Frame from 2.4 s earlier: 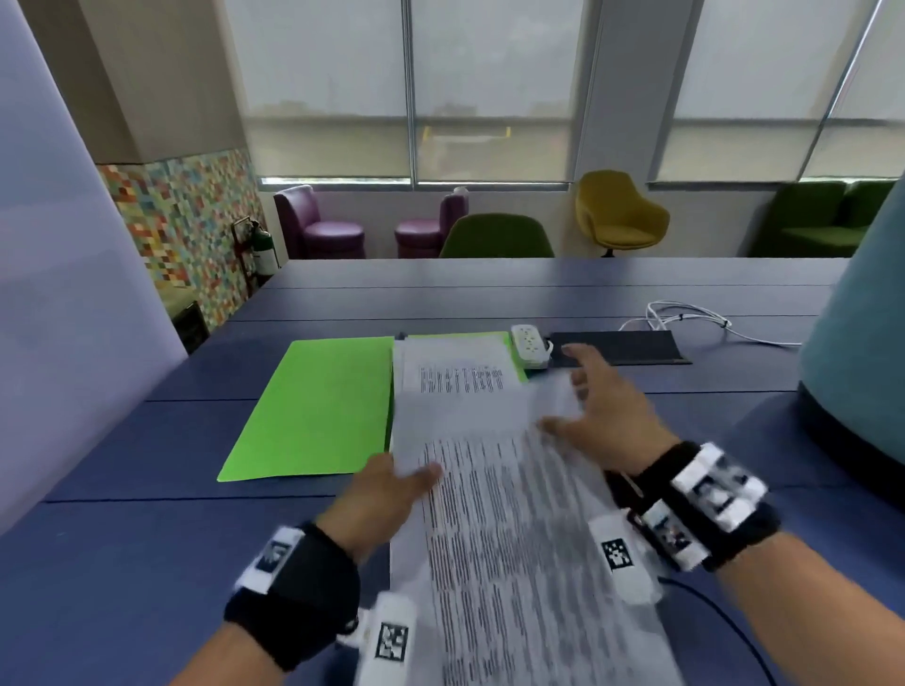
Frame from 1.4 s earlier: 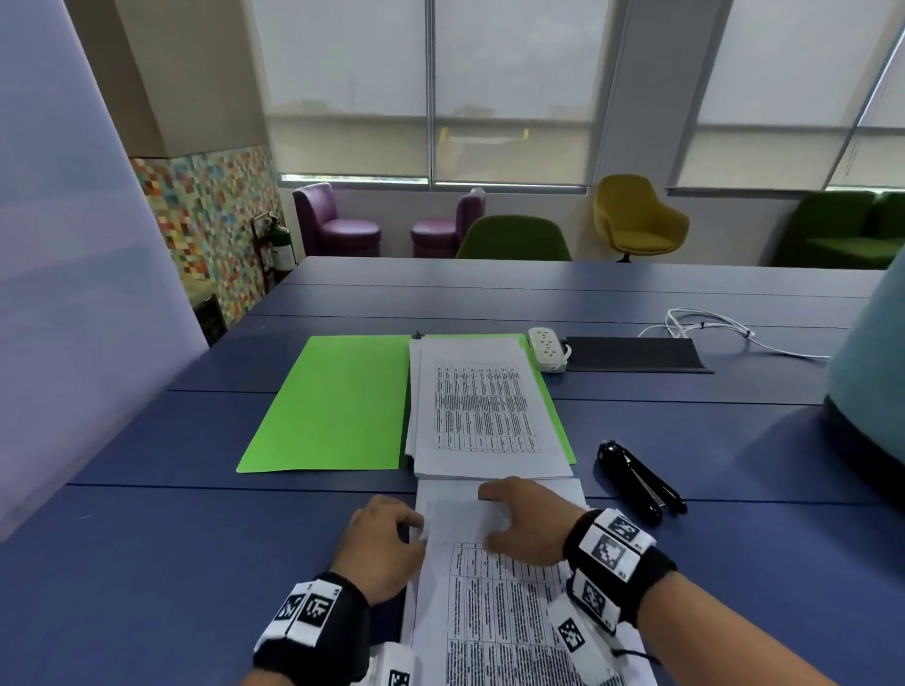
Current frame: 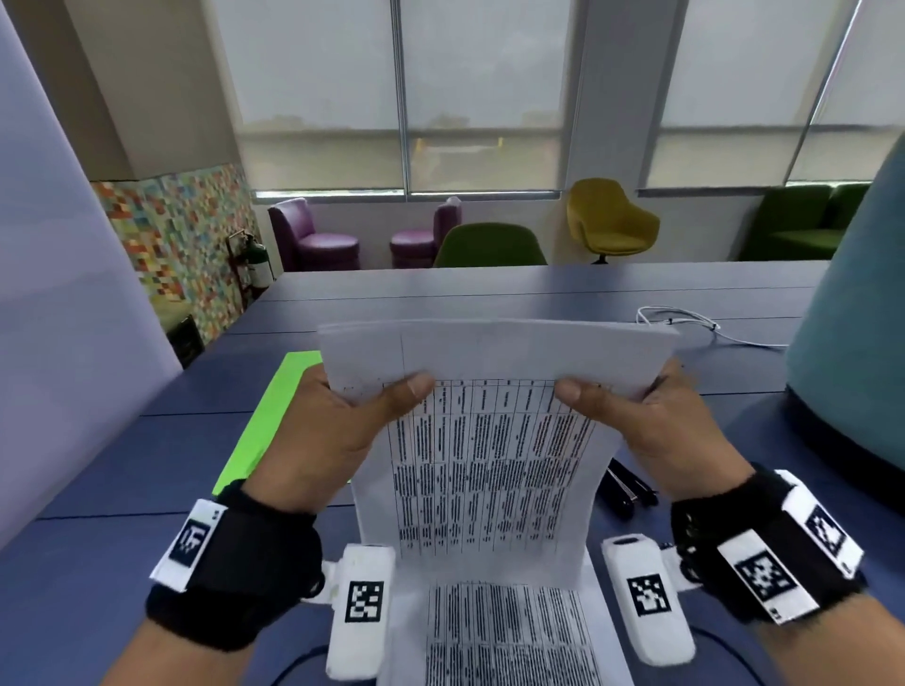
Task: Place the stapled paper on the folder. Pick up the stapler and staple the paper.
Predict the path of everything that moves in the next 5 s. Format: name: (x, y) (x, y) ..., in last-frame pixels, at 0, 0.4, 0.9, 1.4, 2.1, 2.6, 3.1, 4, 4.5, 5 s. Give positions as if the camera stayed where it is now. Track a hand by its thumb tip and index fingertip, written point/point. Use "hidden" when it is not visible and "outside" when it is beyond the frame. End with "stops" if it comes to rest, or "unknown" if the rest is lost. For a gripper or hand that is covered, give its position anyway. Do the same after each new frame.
black stapler: (626, 488) (626, 488) (626, 488) hidden hidden (601, 477) (615, 395) (437, 418) (409, 414) (474, 393)
set of printed sheets: (488, 455) (488, 451) (516, 381) (499, 451) (498, 442) (509, 577) (511, 583) (513, 616) (513, 621) (513, 603)
left hand: (426, 382)/(433, 356) (428, 391)/(436, 367) (442, 410)/(445, 404) (456, 484)/(456, 470) (426, 442)/(433, 438) (455, 519)/(449, 546) (462, 525)/(445, 552) (456, 532)/(421, 562) (454, 536)/(444, 567) (461, 536)/(438, 567)
right hand: (568, 397)/(561, 365) (554, 404)/(547, 372) (572, 378)/(572, 363) (542, 457)/(542, 457) (552, 474)/(560, 490) (598, 448)/(614, 459) (602, 406)/(607, 410) (411, 416)/(432, 426) (392, 413)/(410, 422) (458, 390)/(464, 387)

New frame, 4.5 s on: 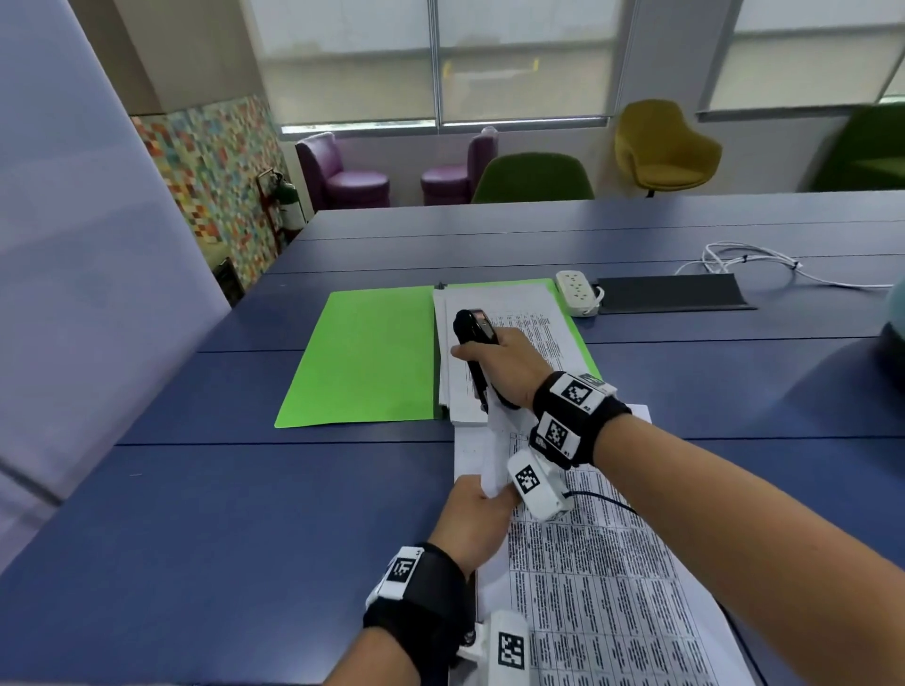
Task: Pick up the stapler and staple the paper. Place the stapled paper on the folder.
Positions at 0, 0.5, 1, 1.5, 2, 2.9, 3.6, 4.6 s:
black stapler: (477, 351) (545, 331) (705, 428) hidden hidden (749, 438) stops
set of printed sheets: (587, 559) (587, 542) (587, 509) (581, 370) (533, 283) (510, 342) stops
set of printed sheets: (684, 605) (684, 605) (684, 605) (684, 605) (684, 605) (684, 605) (635, 586) (672, 593)
left hand: (522, 476)/(513, 504) (530, 475)/(508, 505) (519, 447)/(518, 453) (521, 364)/(520, 353) (467, 338)/(474, 339) (513, 512)/(476, 452) (484, 476)/(464, 479) (470, 454)/(467, 461)
right hand: (454, 351)/(474, 360) (523, 328)/(531, 324) (663, 357)/(670, 376) (641, 392)/(627, 383) (603, 322)/(602, 342) (546, 470)/(555, 461) (611, 459)/(604, 431) (612, 420)/(620, 425)

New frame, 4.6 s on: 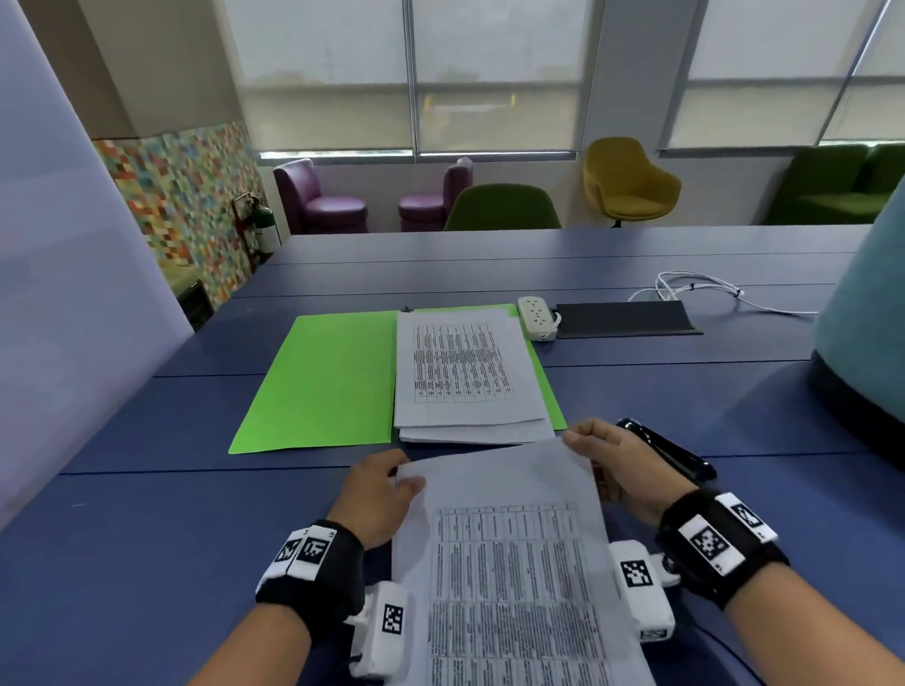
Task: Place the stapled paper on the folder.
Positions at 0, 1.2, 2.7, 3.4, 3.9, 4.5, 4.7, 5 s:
set of printed sheets: (512, 594) (526, 405) (486, 610) (485, 601) (445, 535) hidden (547, 388) (540, 418)
left hand: (421, 477)/(419, 484) (447, 311)/(440, 280) (409, 495)/(419, 485) (441, 507)/(449, 500) (412, 407)/(424, 394) (455, 398)/(448, 373) (447, 351)/(448, 321) (461, 440)/(459, 432)
right hand: (555, 441)/(564, 446) (577, 330)/(578, 300) (467, 480)/(460, 498) (453, 465)/(449, 480) (539, 441)/(520, 425) (582, 404)/(559, 368) (582, 358)/(574, 329) (551, 425)/(549, 391)

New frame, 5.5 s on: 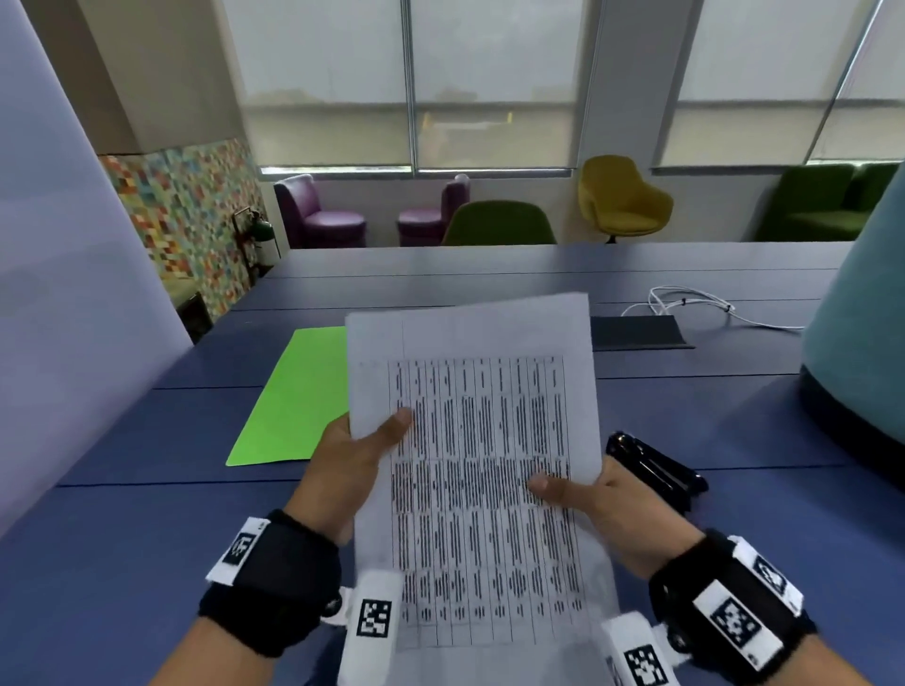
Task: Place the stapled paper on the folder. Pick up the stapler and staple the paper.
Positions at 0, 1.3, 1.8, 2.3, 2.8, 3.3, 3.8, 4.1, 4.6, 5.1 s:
black stapler: (656, 470) (656, 470) (656, 470) (656, 470) (656, 470) (656, 470) (628, 437) (526, 384) (444, 401) (442, 410)
set of printed sheets: (478, 484) (486, 515) (497, 434) (496, 427) (498, 429) (505, 540) (501, 577) (506, 569) (515, 567) (517, 570)
left hand: (416, 409)/(409, 404) (416, 464)/(425, 451) (447, 424)/(445, 407) (423, 321)/(395, 295) (380, 251)/(382, 292) (421, 466)/(438, 466) (426, 515)/(444, 512) (431, 518)/(450, 507) (437, 515)/(463, 514) (439, 518)/(465, 518)
right hand: (519, 483)/(538, 489) (536, 440)/(534, 421) (558, 412)/(548, 391) (550, 405)/(567, 419) (551, 415)/(542, 405) (569, 475)/(557, 480) (623, 463)/(650, 458) (512, 376)/(517, 382) (422, 395)/(441, 406) (423, 415)/(441, 421)

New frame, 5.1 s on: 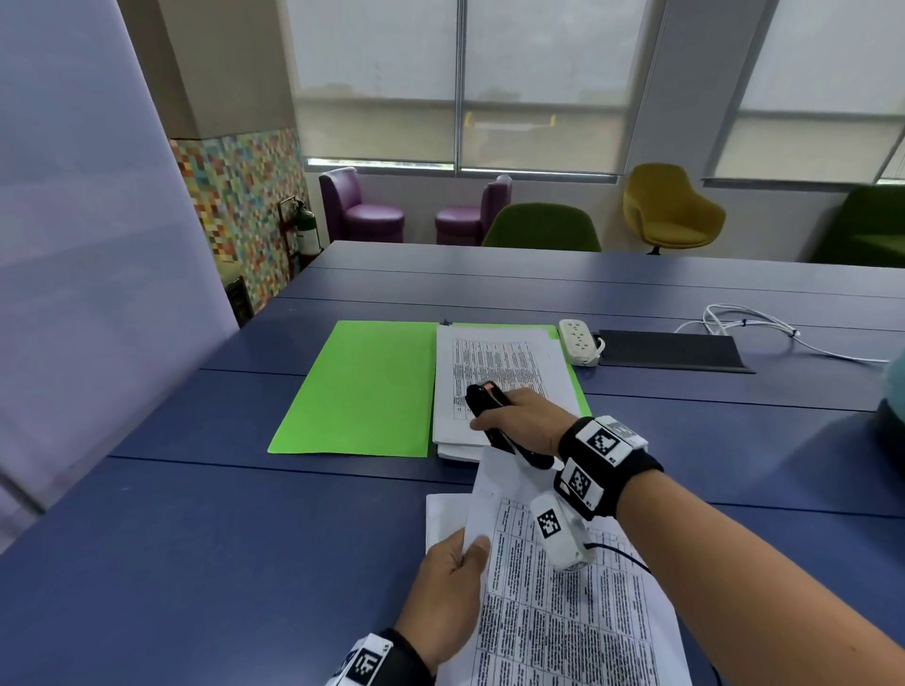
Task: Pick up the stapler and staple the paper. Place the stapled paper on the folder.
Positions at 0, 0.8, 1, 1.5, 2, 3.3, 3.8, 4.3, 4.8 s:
black stapler: (502, 421) (480, 411) (480, 413) (477, 412) (480, 402) (750, 516) stops
set of printed sheets: (566, 597) (560, 611) (563, 612) (558, 613) (558, 617) (541, 435) (518, 333) (521, 394) (521, 394)
left hand: (484, 532)/(511, 534) (483, 531)/(513, 535) (483, 530)/(511, 537) (482, 533)/(517, 535) (487, 530)/(512, 542) (488, 445)/(481, 460) (452, 374)/(454, 388) (434, 454)/(432, 459) (463, 517)/(448, 508)
right hand: (473, 422)/(490, 430) (456, 406)/(471, 419) (454, 409)/(469, 421) (451, 406)/(463, 421) (455, 406)/(469, 419) (605, 474)/(597, 471) (583, 371)/(581, 372) (573, 438)/(593, 444) (514, 542)/(536, 531)

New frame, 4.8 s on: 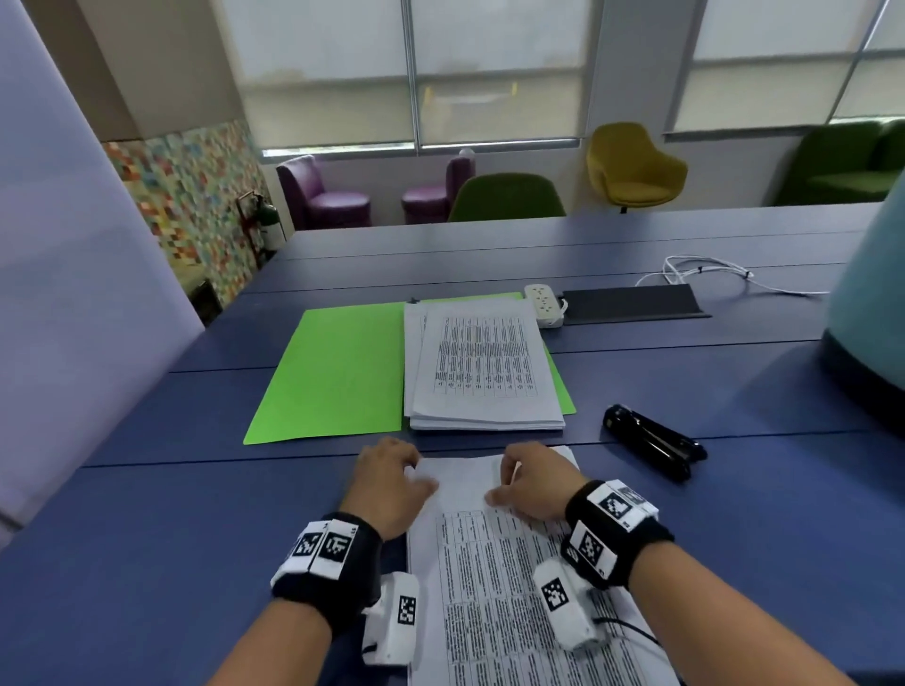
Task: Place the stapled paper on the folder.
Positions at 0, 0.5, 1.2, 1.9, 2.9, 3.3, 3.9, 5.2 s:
black stapler: (655, 440) (655, 440) (655, 440) hidden hidden hidden (631, 414) hidden
set of printed sheets: (512, 580) (508, 568) (508, 569) (496, 365) (504, 396) (508, 463) (520, 539) (516, 407)
left hand: (436, 479)/(421, 473) (465, 482)/(441, 468) (450, 487)/(445, 459) (420, 287)/(423, 272) (443, 351)/(452, 329) (430, 351)/(435, 370) (454, 457)/(460, 465) (470, 379)/(474, 346)
right hand: (487, 497)/(507, 484) (492, 499)/(497, 475) (490, 501)/(492, 448) (544, 358)/(547, 375) (547, 389)/(541, 357) (546, 428)/(537, 435) (630, 434)/(654, 425) (567, 420)/(561, 392)

